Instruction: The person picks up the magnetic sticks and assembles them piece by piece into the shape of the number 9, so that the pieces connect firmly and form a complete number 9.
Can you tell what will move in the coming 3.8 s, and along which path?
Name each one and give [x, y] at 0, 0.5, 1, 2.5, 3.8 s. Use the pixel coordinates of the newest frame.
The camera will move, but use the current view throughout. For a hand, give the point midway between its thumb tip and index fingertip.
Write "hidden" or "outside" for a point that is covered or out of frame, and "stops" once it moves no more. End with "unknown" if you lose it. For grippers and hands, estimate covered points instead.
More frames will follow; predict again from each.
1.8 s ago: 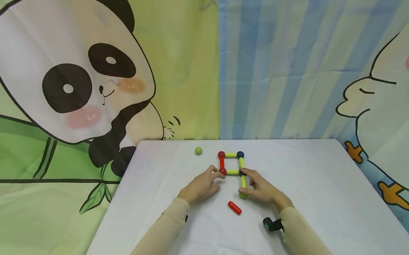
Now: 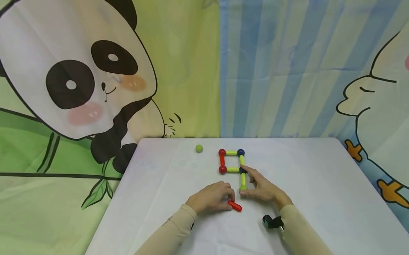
red magnetic stick: [235, 205] [231, 197] [229, 189] stops
left hand: [231, 207] [226, 198] [226, 191] [229, 192] [201, 159]
right hand: [240, 180] [241, 179] [241, 180] [240, 181] [232, 193]

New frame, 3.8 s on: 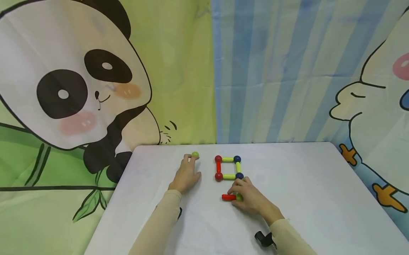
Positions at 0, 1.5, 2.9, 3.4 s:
green magnetic ball: [195, 155] [194, 161] [212, 194] [214, 195]
left hand: [197, 166] [194, 163] [214, 194] [215, 195]

